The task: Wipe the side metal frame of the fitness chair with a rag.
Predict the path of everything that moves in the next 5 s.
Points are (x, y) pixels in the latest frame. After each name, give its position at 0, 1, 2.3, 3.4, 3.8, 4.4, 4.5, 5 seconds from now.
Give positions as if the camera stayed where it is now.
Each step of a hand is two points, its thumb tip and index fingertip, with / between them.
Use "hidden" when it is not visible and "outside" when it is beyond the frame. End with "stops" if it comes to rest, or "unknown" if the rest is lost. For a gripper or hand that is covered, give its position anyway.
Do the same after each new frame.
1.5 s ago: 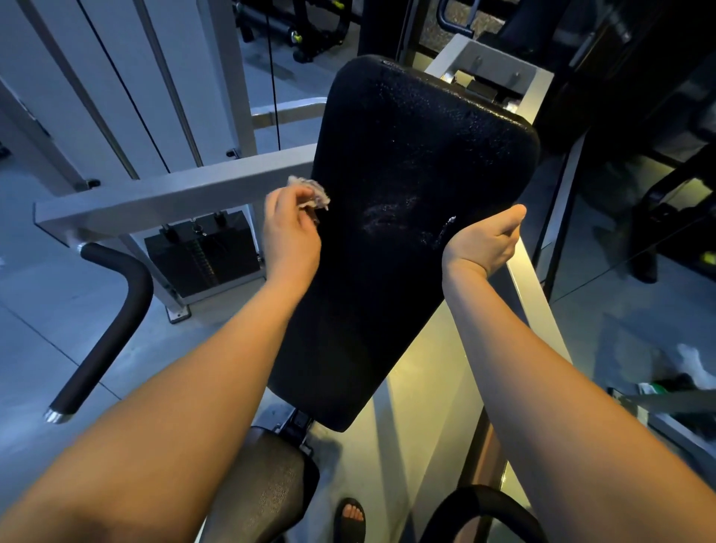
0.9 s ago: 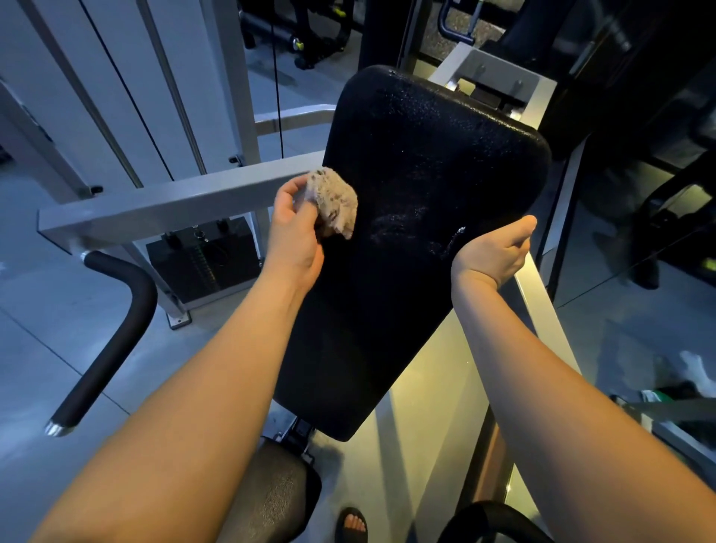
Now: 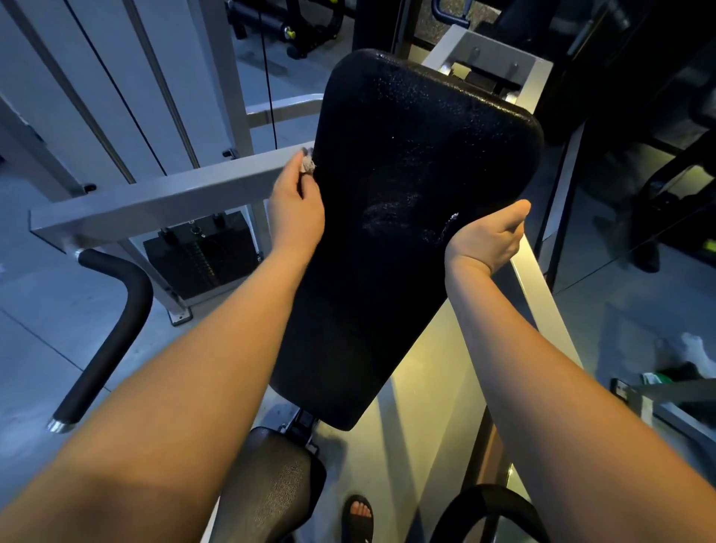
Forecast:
small beige rag: (307, 163) hidden (308, 224) (323, 127) (326, 123) (350, 89) (341, 93) (410, 120)
left hand: (304, 172)/(308, 149) (298, 216)/(310, 210) (305, 232)/(297, 186) (313, 128)/(340, 103) (317, 102)/(341, 119) (343, 90)/(335, 37) (342, 87)/(325, 54) (400, 117)/(409, 82)
right hand: (523, 213)/(513, 209) (523, 213)/(517, 213) (522, 214)/(507, 210) (523, 216)/(493, 212) (529, 212)/(499, 210) (524, 214)/(489, 212) (528, 216)/(488, 212) (525, 216)/(487, 220)

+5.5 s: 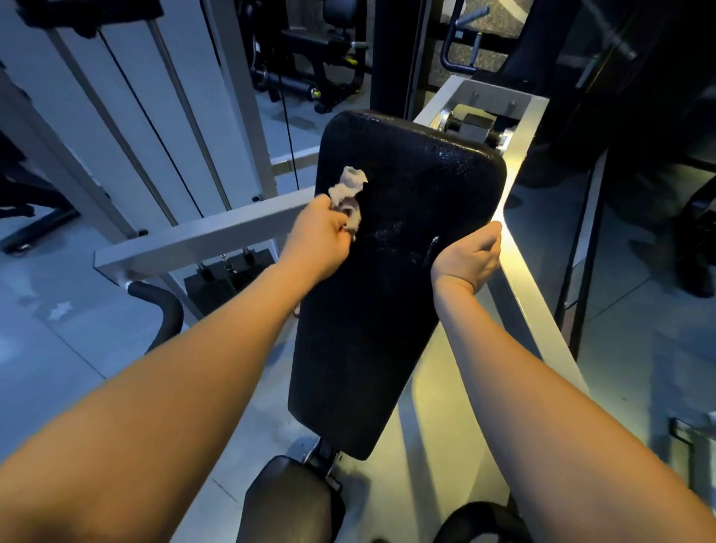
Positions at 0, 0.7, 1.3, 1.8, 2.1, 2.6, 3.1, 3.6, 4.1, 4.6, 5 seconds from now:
small beige rag: (348, 196) (396, 351) (415, 325) (453, 235) (428, 223) (401, 267) (397, 282) (396, 283) (409, 248) (396, 253) (389, 216)
left hand: (341, 228)/(339, 238) (384, 343)/(393, 328) (363, 301)/(367, 285) (369, 287)/(329, 207) (365, 291)/(329, 210) stops
right hand: (497, 235)/(467, 235) (405, 338)/(400, 313) (408, 319)/(416, 303) (451, 253)/(455, 229) (443, 233)/(452, 206) (425, 278)/(420, 265) (416, 302)/(416, 298) (421, 299)/(409, 284) (429, 257)/(428, 224) (408, 253)/(414, 246) (405, 205)/(412, 215)

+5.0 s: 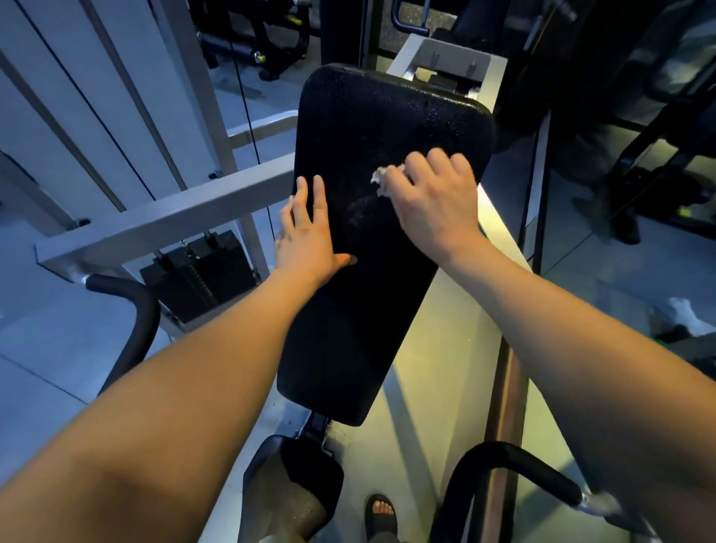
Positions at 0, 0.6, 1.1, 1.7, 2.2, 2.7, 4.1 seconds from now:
small beige rag: (384, 179) (357, 239) (343, 211) (337, 241) (334, 213) (362, 157) (441, 320)
left hand: (356, 260)/(314, 177) (351, 257)/(311, 179) (351, 257)/(308, 184) (341, 259)/(307, 183) (333, 259)/(308, 184) (333, 254)/(308, 184) (425, 287)/(412, 314)
right hand: (400, 166)/(407, 176) (363, 232)/(374, 237) (351, 201)/(364, 210) (342, 233)/(355, 240) (339, 205)/(353, 212) (382, 141)/(386, 153) (452, 306)/(447, 300)

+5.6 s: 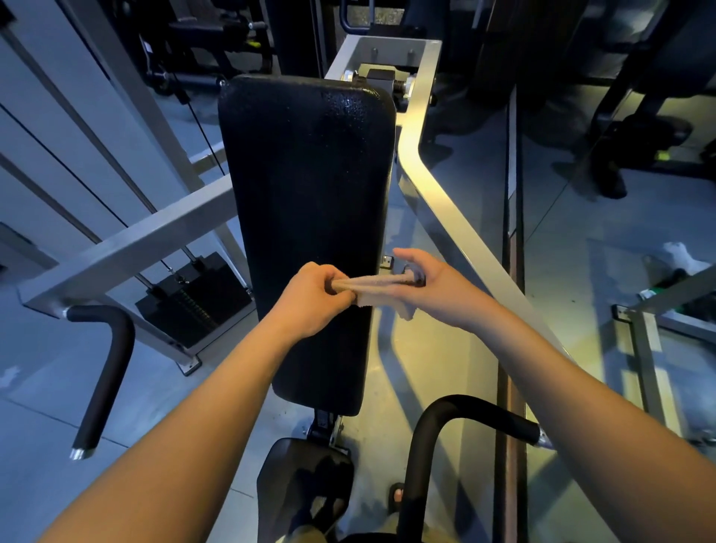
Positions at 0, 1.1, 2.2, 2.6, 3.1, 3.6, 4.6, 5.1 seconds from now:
small beige rag: (378, 290) (354, 97) (345, 177) (346, 92) (322, 108) (312, 134) (320, 105) (253, 90)
left hand: (353, 294)/(353, 290) (343, 197)/(276, 130) (332, 216)/(277, 136) (329, 217)/(275, 138) (329, 218)/(271, 142) (327, 217)/(268, 146) (308, 207)/(233, 147) (306, 207)/(232, 147)
right hand: (387, 283)/(385, 260) (371, 99)/(361, 86) (346, 190)/(338, 186) (355, 122)/(343, 114) (333, 140)/(324, 123) (329, 161)/(313, 149) (343, 120)/(316, 101) (272, 93)/(262, 91)

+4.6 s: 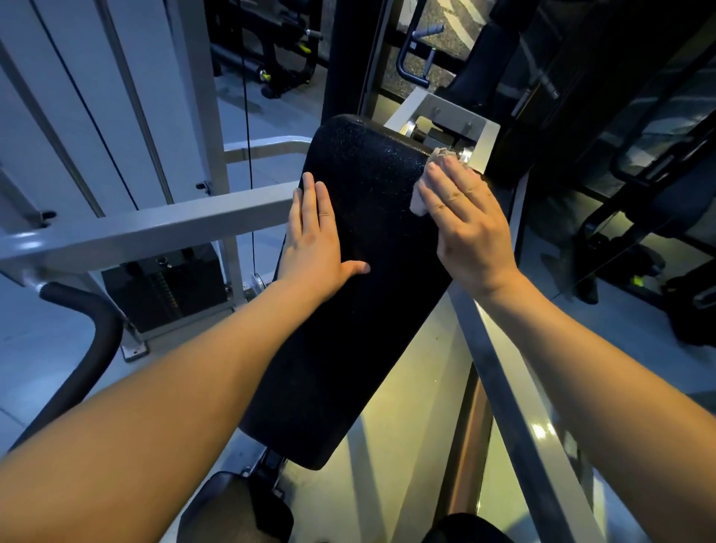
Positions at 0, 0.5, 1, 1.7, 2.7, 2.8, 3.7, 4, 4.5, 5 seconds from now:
small beige rag: (431, 179) (372, 143) (327, 113) (381, 119) (492, 237) (509, 195) (483, 206) (477, 245) (483, 225) (455, 290)
left hand: (370, 266)/(316, 182) (369, 266)/(316, 182) (369, 258)/(311, 183) (369, 267)/(319, 182) (430, 239)/(428, 140) stops
right hand: (448, 202)/(429, 175) (395, 156)/(378, 144) (358, 128)/(334, 131) (412, 136)/(400, 149) (495, 254)/(482, 236) (512, 212)/(499, 200) (470, 237)/(473, 215) (476, 257)/(487, 243) (486, 234)/(462, 236) (469, 247)/(447, 258)

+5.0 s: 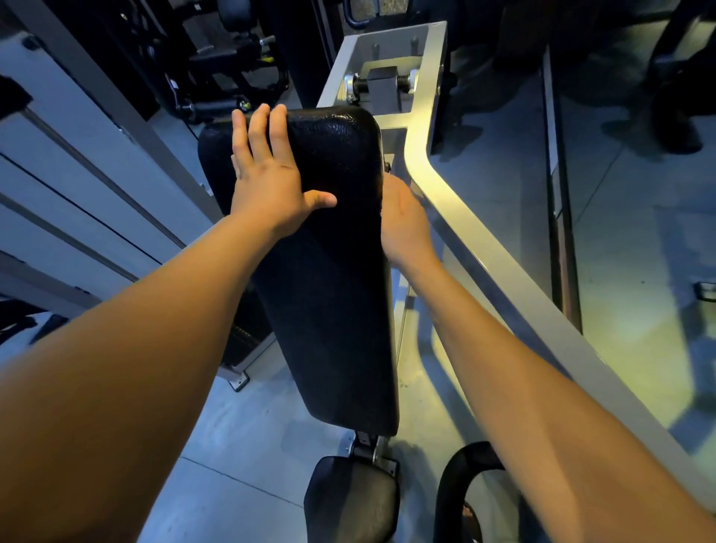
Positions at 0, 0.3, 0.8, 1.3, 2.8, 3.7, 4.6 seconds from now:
small beige rag: (391, 229) (394, 271) (385, 223) (372, 161) (307, 282) (297, 249) (273, 280)
left hand: (332, 194)/(273, 107) (333, 194)/(274, 104) (334, 194)/(272, 107) (334, 193)/(271, 107) (264, 316)/(257, 259) (269, 324)/(256, 259) (268, 339)/(253, 287)
right hand: (380, 181)/(364, 203) (392, 263)/(383, 276) (382, 228)/(371, 226) (385, 168)/(375, 149) (306, 295)/(307, 280) (306, 264)/(301, 253) (282, 286)/(275, 274)

